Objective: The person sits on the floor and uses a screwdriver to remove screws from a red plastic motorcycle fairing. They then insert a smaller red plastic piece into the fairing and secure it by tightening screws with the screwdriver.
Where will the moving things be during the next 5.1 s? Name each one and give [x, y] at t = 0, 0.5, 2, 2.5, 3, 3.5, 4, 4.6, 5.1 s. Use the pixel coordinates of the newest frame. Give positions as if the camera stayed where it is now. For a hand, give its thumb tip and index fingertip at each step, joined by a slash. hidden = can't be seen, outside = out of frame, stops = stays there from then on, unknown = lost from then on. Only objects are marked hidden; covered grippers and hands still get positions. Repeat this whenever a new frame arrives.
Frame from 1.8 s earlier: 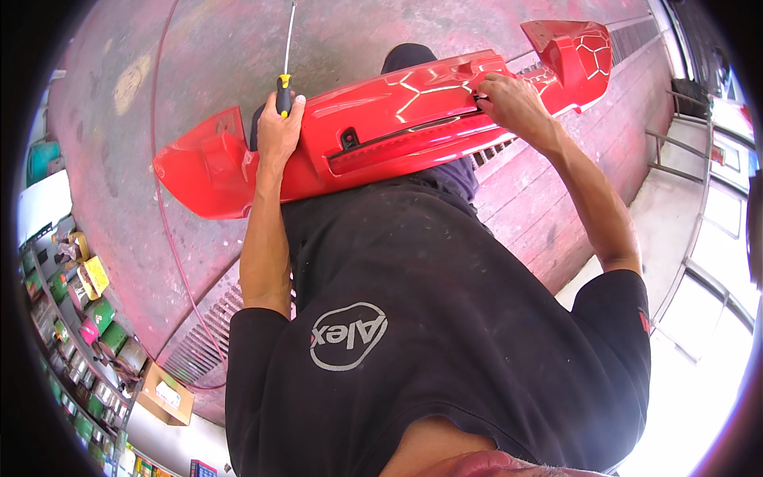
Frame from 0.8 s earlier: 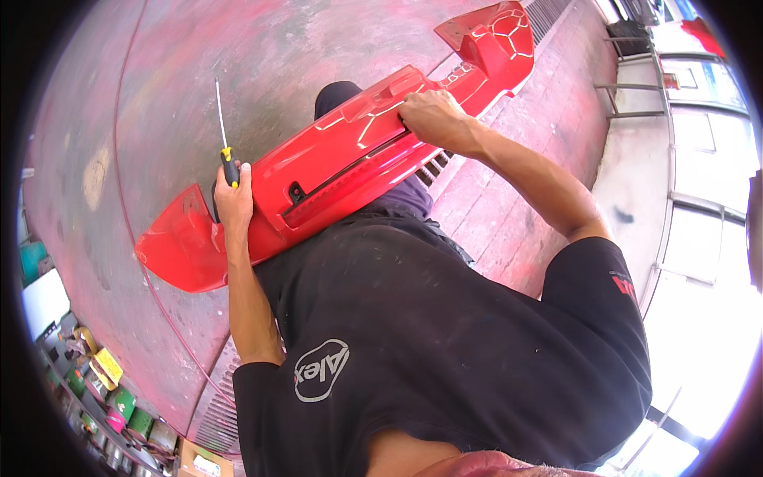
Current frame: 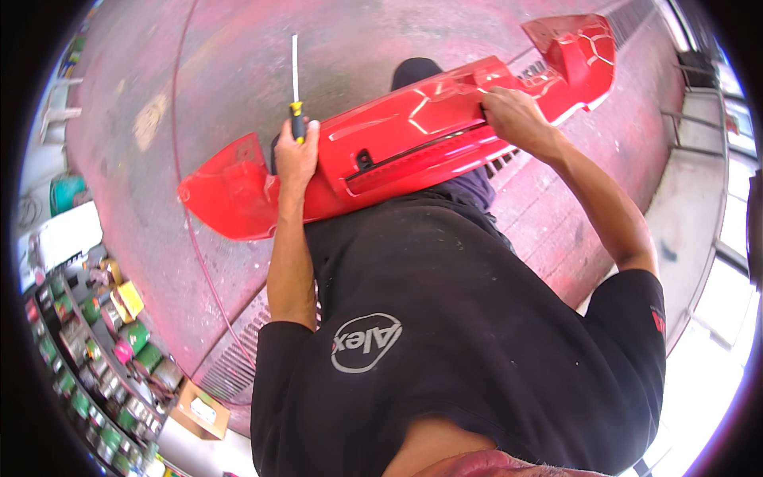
yellow and black screwdriver: [296, 103] [297, 103] [440, 166] [478, 173] [482, 172] [479, 172] [506, 174] [511, 174] [519, 173]
left hand: [313, 122]/[302, 122] [315, 122]/[305, 123] [427, 210]/[432, 181] [472, 233]/[480, 195] [481, 236]/[486, 192] [480, 235]/[482, 192] [527, 248]/[545, 205] [520, 228]/[538, 219] [524, 229]/[546, 219]
right hand: [487, 108]/[490, 110] [489, 106]/[493, 108] [487, 101]/[473, 89] [489, 108]/[473, 99] [493, 113]/[477, 105] [491, 113]/[477, 108] [489, 113]/[476, 110] [473, 122]/[467, 115] [465, 120]/[463, 116]

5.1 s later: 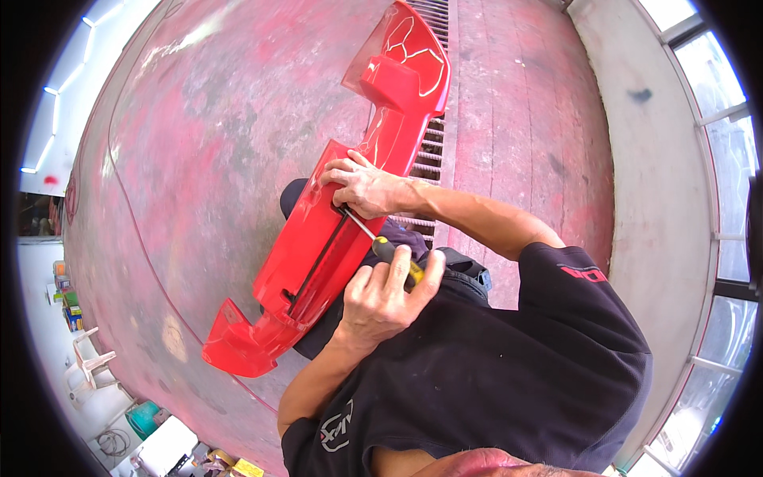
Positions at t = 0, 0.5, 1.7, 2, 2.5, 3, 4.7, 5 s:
yellow and black screwdriver: [378, 241] [379, 237] [343, 272] [332, 277] [283, 350] [299, 345] stops
left hand: [424, 273]/[432, 252] [429, 264]/[426, 250] [374, 305]/[360, 303] [365, 305]/[344, 309] [306, 381]/[284, 383] [327, 369]/[311, 372] [319, 367]/[298, 364] [327, 361]/[304, 364]
right hand: [348, 206]/[344, 205] [353, 206]/[344, 206] [361, 199]/[353, 198] [358, 202]/[348, 199] [350, 189]/[345, 186] stops

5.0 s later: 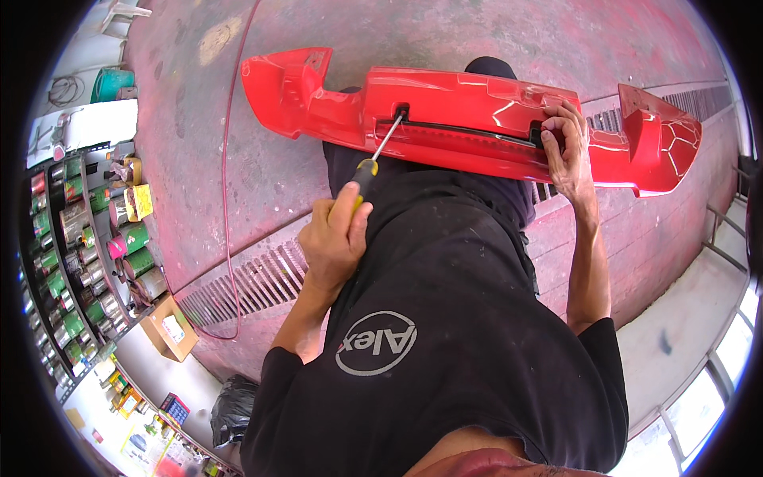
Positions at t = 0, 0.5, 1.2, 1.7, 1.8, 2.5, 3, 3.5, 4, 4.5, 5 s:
yellow and black screwdriver: [371, 163] [367, 164] [368, 165] [371, 154] [375, 152] [367, 152] [372, 152] [371, 149] [356, 139] stops
left hand: [371, 209]/[349, 187] [354, 199]/[332, 184] [365, 208]/[329, 180] [361, 194]/[335, 157] [361, 198]/[341, 164] [356, 197]/[334, 169] [363, 193]/[342, 165] [362, 196]/[332, 165] [336, 171]/[312, 143] [336, 171]/[305, 138] [324, 157]/[310, 148]

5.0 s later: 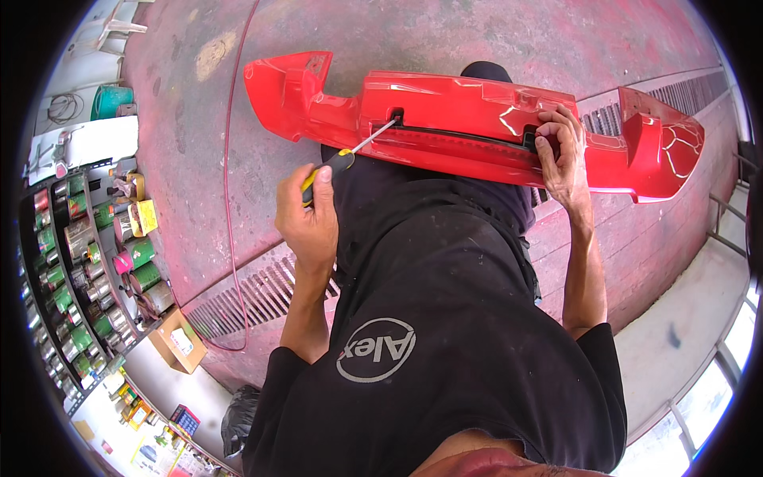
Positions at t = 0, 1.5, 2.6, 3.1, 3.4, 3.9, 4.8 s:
yellow and black screwdriver: [348, 154] [299, 166] stops
slim red brake light with wire: [461, 143] [462, 143] [465, 146] [456, 146] [463, 150] [460, 152] [455, 210]
left hand: [322, 172]/[308, 164] [392, 120]/[390, 115] [411, 111]/[410, 110] [563, 136]/[560, 137] [501, 171]/[508, 138] [485, 183]/[492, 144] [483, 234]/[498, 193]
right hand: [541, 138]/[543, 129] [543, 137]/[545, 129] [552, 140]/[546, 134] [569, 133]/[555, 130] [572, 132]/[555, 130] [570, 134]/[552, 131] [567, 137]/[552, 135]

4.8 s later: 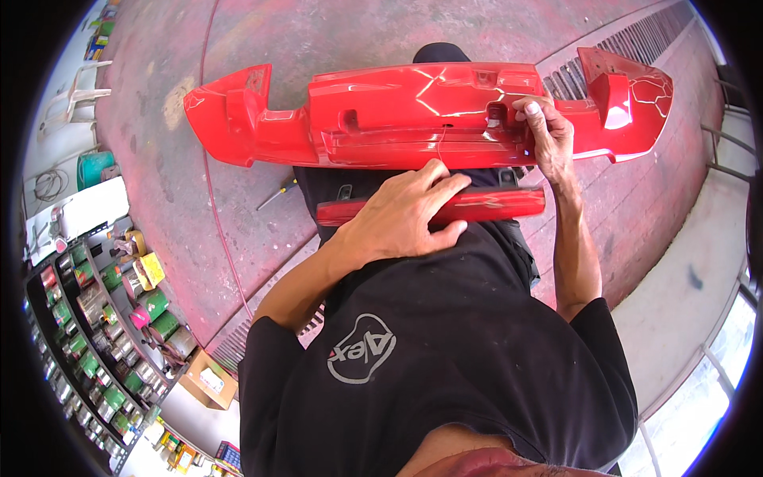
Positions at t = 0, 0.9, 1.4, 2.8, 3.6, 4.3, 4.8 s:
large red plastic fairing: [423, 116] [425, 119] [418, 114] [439, 102] [449, 100] stops
slim red brake light with wire: [432, 206] [216, 229] [209, 274] [309, 226] stops
left hand: [459, 227]/[465, 183] [242, 236]/[251, 209] [195, 260]/[201, 244] [326, 201]/[305, 203] [280, 230]/[276, 225] [281, 232]/[280, 233] [276, 233]/[277, 232]
right hand: [529, 106]/[515, 108] [531, 105]/[518, 104] [545, 102]/[531, 101] [554, 92]/[545, 93] [565, 95]/[553, 94] stops

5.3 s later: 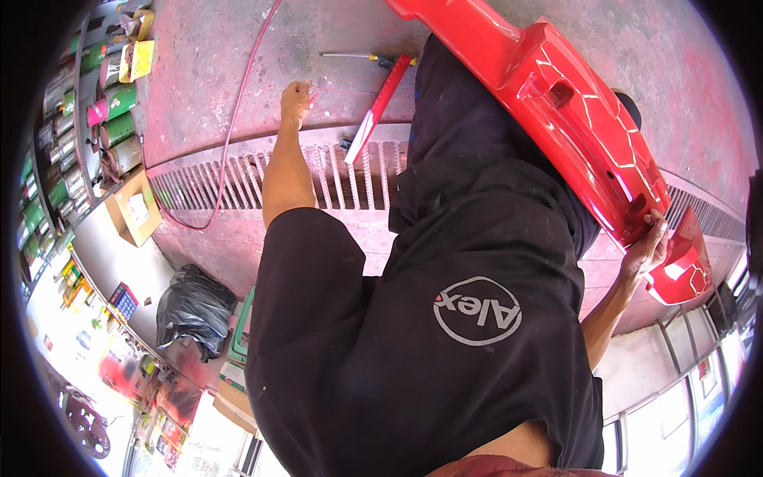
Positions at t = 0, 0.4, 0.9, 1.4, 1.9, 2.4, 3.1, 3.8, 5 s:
large red plastic fairing: [585, 131] [583, 131] [581, 130] [584, 132] [591, 145] [590, 157] [577, 148] [575, 151] [579, 143]
left hand: [308, 80]/[308, 88] [309, 82]/[311, 86] [303, 79]/[309, 80] [292, 96]/[288, 90] [525, 54]/[519, 22] [612, 122]/[587, 94] [604, 124]/[611, 115] [527, 118]/[531, 110] [528, 98]/[534, 91]
right hand: [663, 224]/[654, 211] [663, 223]/[653, 211] [662, 222]/[652, 210] [651, 209]/[647, 197] [647, 214]/[643, 205] [652, 191]/[650, 182] [618, 128]/[609, 126] [618, 136]/[609, 133] [610, 134]/[607, 136]

